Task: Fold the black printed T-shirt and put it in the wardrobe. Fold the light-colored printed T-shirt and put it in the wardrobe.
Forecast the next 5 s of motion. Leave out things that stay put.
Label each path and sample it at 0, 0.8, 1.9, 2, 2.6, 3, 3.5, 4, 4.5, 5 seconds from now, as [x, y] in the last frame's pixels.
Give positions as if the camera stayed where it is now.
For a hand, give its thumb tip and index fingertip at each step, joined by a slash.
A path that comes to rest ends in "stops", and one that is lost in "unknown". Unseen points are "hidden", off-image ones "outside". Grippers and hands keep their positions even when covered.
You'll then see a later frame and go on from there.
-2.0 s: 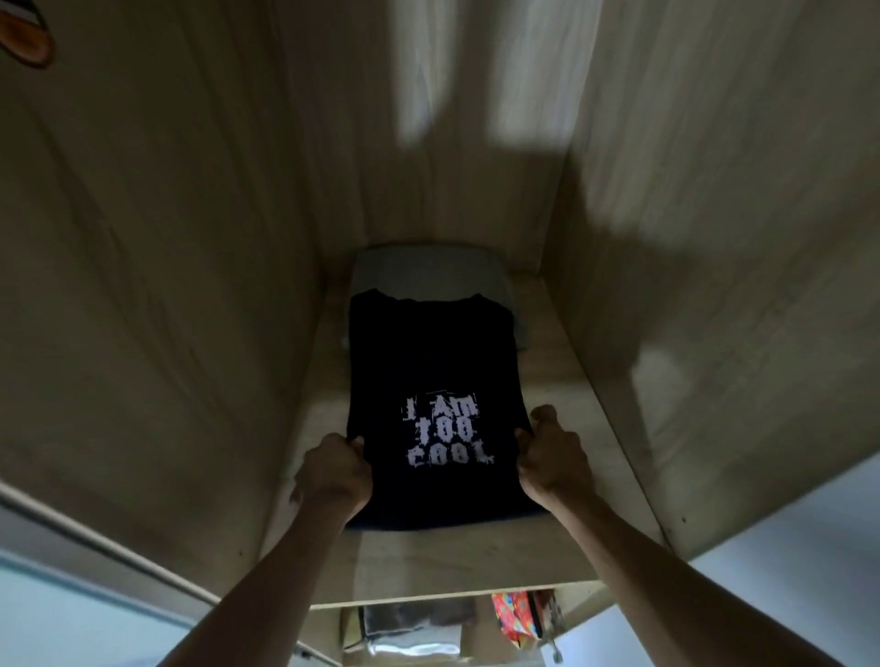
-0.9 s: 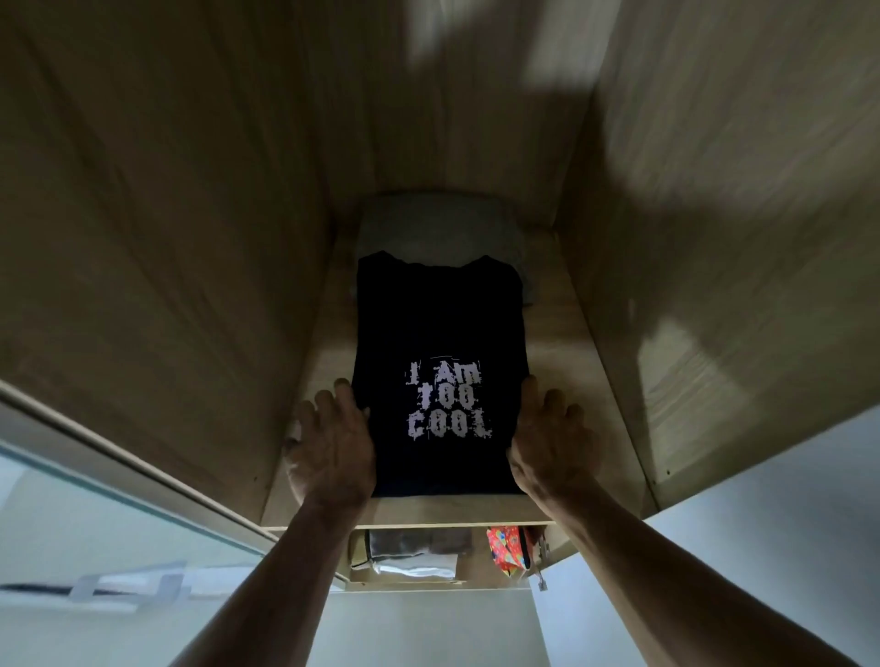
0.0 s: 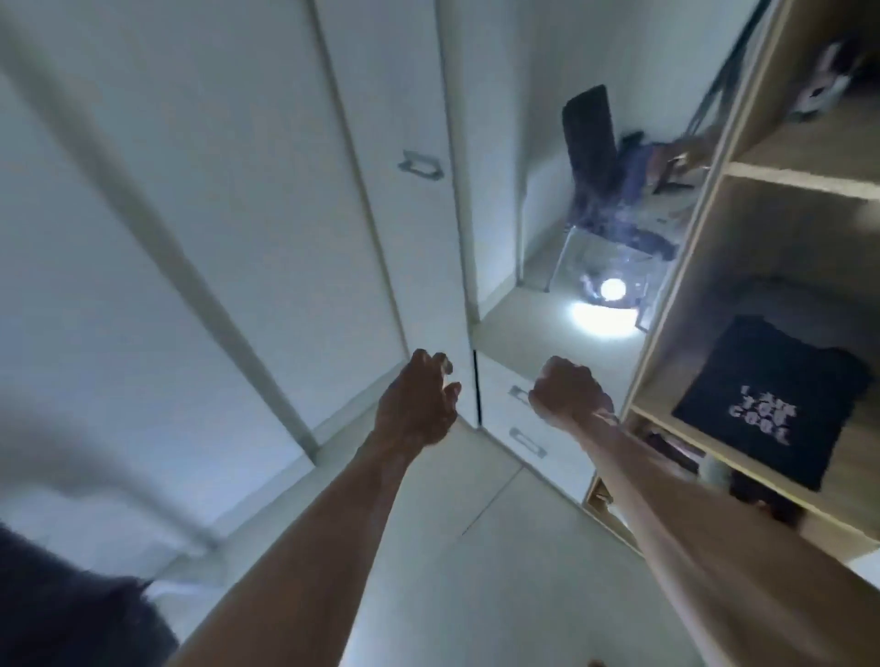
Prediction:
left hand: [454, 381]/[449, 368] outside outside outside unknown
right hand: [543, 387]/[544, 384] outside outside outside unknown

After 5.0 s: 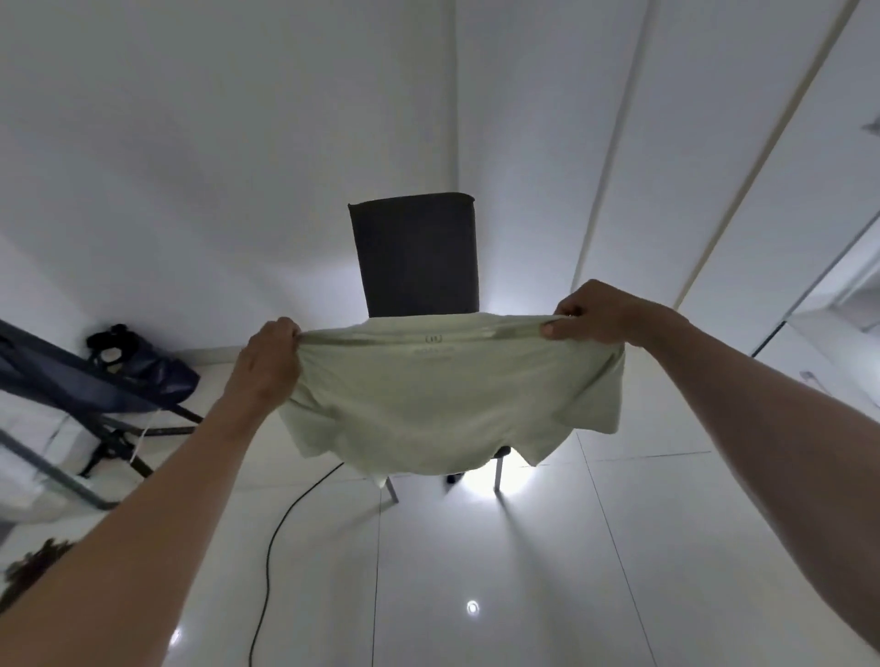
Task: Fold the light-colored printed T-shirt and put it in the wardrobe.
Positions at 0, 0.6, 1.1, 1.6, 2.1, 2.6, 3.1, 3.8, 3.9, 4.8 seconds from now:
light green Nevada T-shirt: [443, 392] [422, 501] [424, 420] [430, 397] [429, 396] [428, 388] [429, 391] [418, 395] [415, 396] [409, 399]
left hand: [277, 343]/[290, 341] [300, 465]/[300, 456] [346, 381]/[343, 381] [377, 368]/[369, 367] [379, 363]/[371, 358] [421, 381]/[427, 366] [410, 404]/[426, 394] [354, 425]/[373, 423] [356, 423]/[373, 426] [359, 442]/[367, 440]
right hand: [545, 330]/[564, 340] [533, 429]/[534, 437] [492, 359]/[492, 358] [476, 344]/[477, 339] [470, 348]/[475, 338] [453, 378]/[468, 369] [428, 415]/[449, 414] [354, 460]/[368, 468] [360, 464]/[368, 467] [359, 471]/[363, 463]

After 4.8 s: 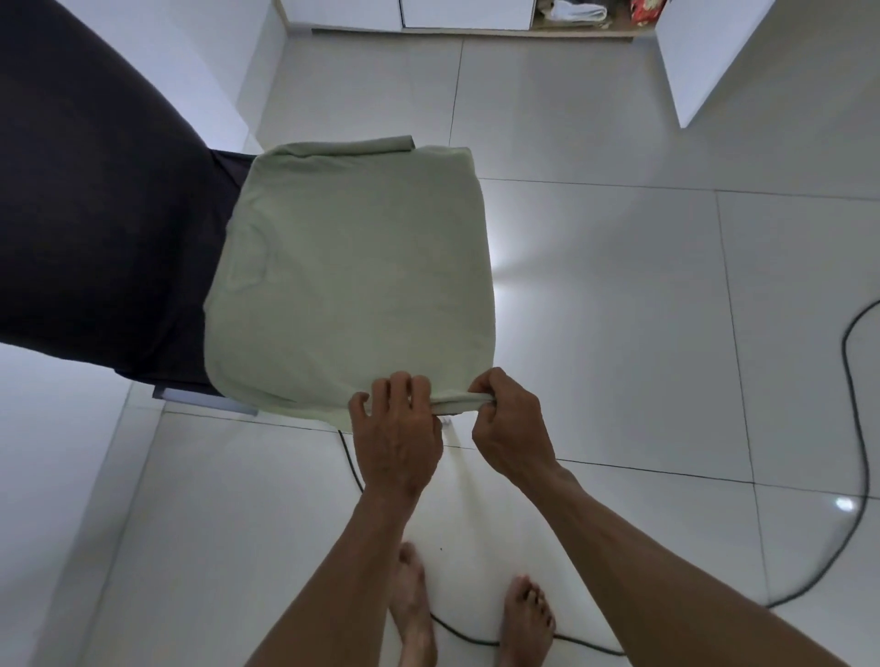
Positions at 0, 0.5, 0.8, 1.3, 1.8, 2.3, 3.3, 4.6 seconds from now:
light green Nevada T-shirt: [357, 275] [367, 274] [363, 263] [352, 236] [346, 234] [333, 240] [328, 247] [347, 241]
left hand: [414, 415]/[415, 398] [349, 409]/[355, 396] [285, 350]/[301, 345] [293, 236]/[303, 243] [299, 235]/[267, 222] [217, 306]/[196, 328] [215, 341]/[184, 365] [389, 263]/[387, 263]
right hand: [495, 409]/[477, 400] [506, 404]/[491, 394] [509, 403]/[497, 391] [511, 302]/[501, 297] [339, 250]/[360, 217] [317, 224]/[337, 231] [417, 305]/[426, 294] [474, 255]/[480, 254]

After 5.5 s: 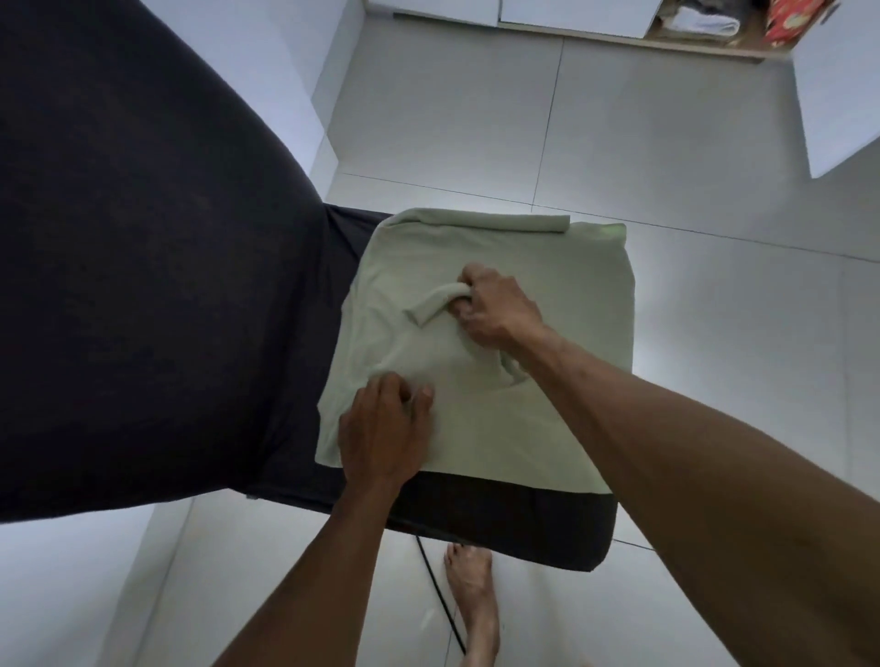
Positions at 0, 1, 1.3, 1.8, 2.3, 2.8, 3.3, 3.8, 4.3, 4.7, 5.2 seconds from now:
light green Nevada T-shirt: [481, 351] [476, 354] [488, 354] [488, 355] [491, 351] [486, 349] [483, 346] [481, 348] [493, 340] [516, 328] [540, 316]
left hand: [425, 386]/[409, 404] [455, 301]/[421, 293] [437, 301]/[413, 272] [338, 452]/[344, 430] [381, 344]/[381, 360] [382, 378]/[374, 363] [389, 363]/[377, 331] [487, 342]/[484, 299] [525, 230]/[501, 182] [562, 204]/[552, 199] [613, 216]/[608, 217]
right hand: [448, 296]/[458, 292] [502, 332]/[516, 294] [515, 324]/[514, 298] [514, 446]/[515, 419] [518, 394]/[525, 383] [520, 395]/[524, 381] [517, 382]/[519, 370] [518, 331]/[521, 296] [591, 229]/[595, 190] [594, 203]/[601, 213] [641, 242]/[642, 243]

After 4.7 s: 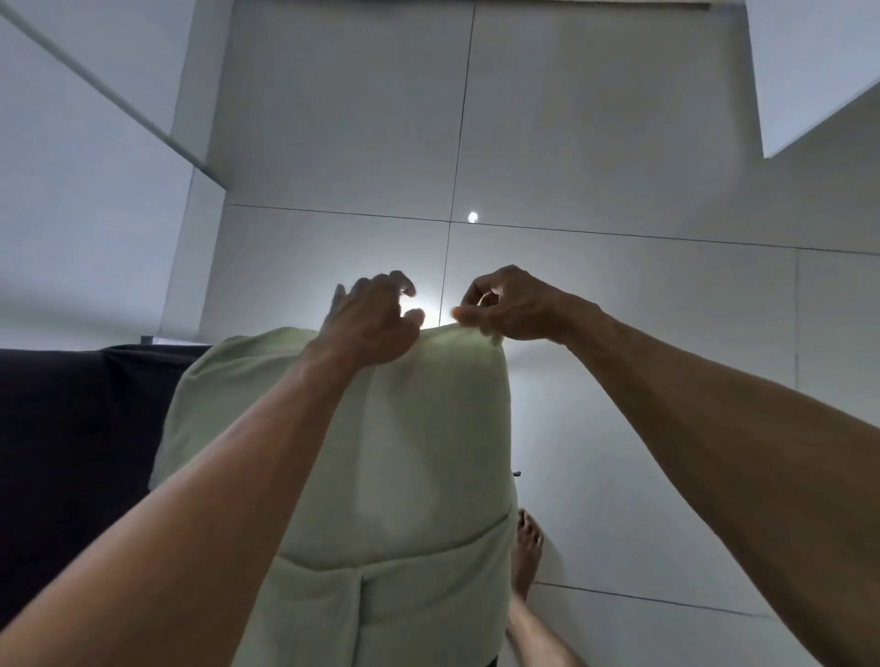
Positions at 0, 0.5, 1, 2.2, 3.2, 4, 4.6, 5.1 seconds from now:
light green Nevada T-shirt: [357, 495] [376, 492] [366, 543] [327, 588] [289, 605] [303, 582] [283, 614] [279, 632]
left hand: [416, 311]/[412, 295] [466, 341]/[458, 344] [401, 385]/[389, 380] [323, 625]/[313, 607] [158, 533]/[156, 547] [112, 476]/[137, 478] outside/[225, 656] outside/[232, 655]
right hand: [451, 313]/[466, 318] [516, 351]/[518, 350] [604, 414]/[586, 398] [399, 597]/[378, 555] [339, 573]/[359, 555] [248, 596]/[269, 560] [321, 624]/[296, 621] [324, 647]/outside

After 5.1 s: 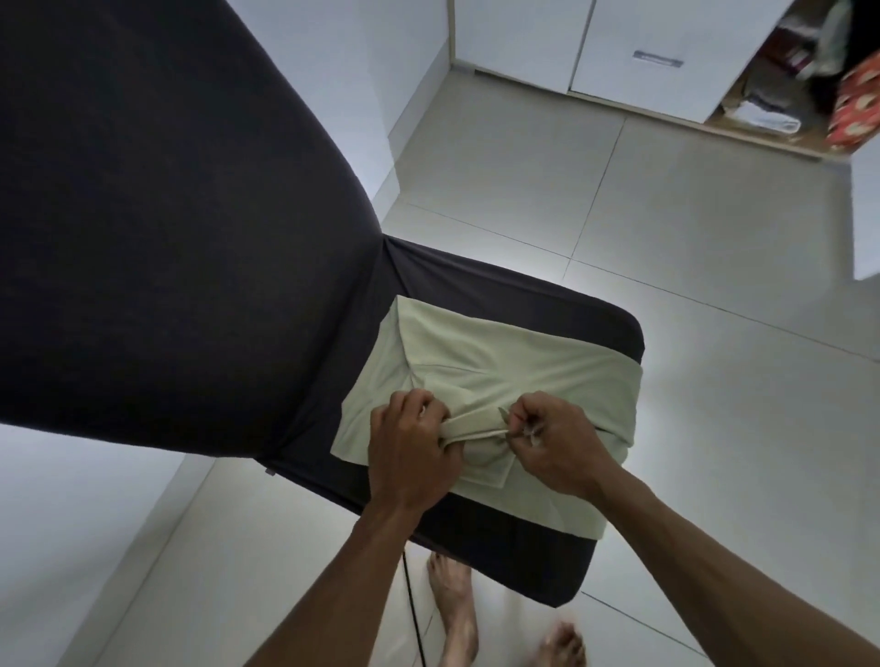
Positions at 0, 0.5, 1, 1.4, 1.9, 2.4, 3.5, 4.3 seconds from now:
light green Nevada T-shirt: [492, 415] [497, 411] [497, 413] [491, 411] [484, 407] [499, 414] [511, 422] [503, 415]
left hand: [454, 439]/[445, 428] [491, 339]/[477, 350] [445, 375]/[432, 389] [435, 324]/[428, 314] [507, 343]/[505, 317] [605, 419]/[596, 423] [614, 452]/[608, 447] [467, 393]/[474, 372]
right hand: [516, 439]/[514, 435] [516, 366]/[525, 357] [540, 370]/[550, 395] [525, 352]/[527, 336] [609, 425]/[618, 386] [663, 459]/[655, 438] [644, 393]/[637, 371] [535, 423]/[526, 383]

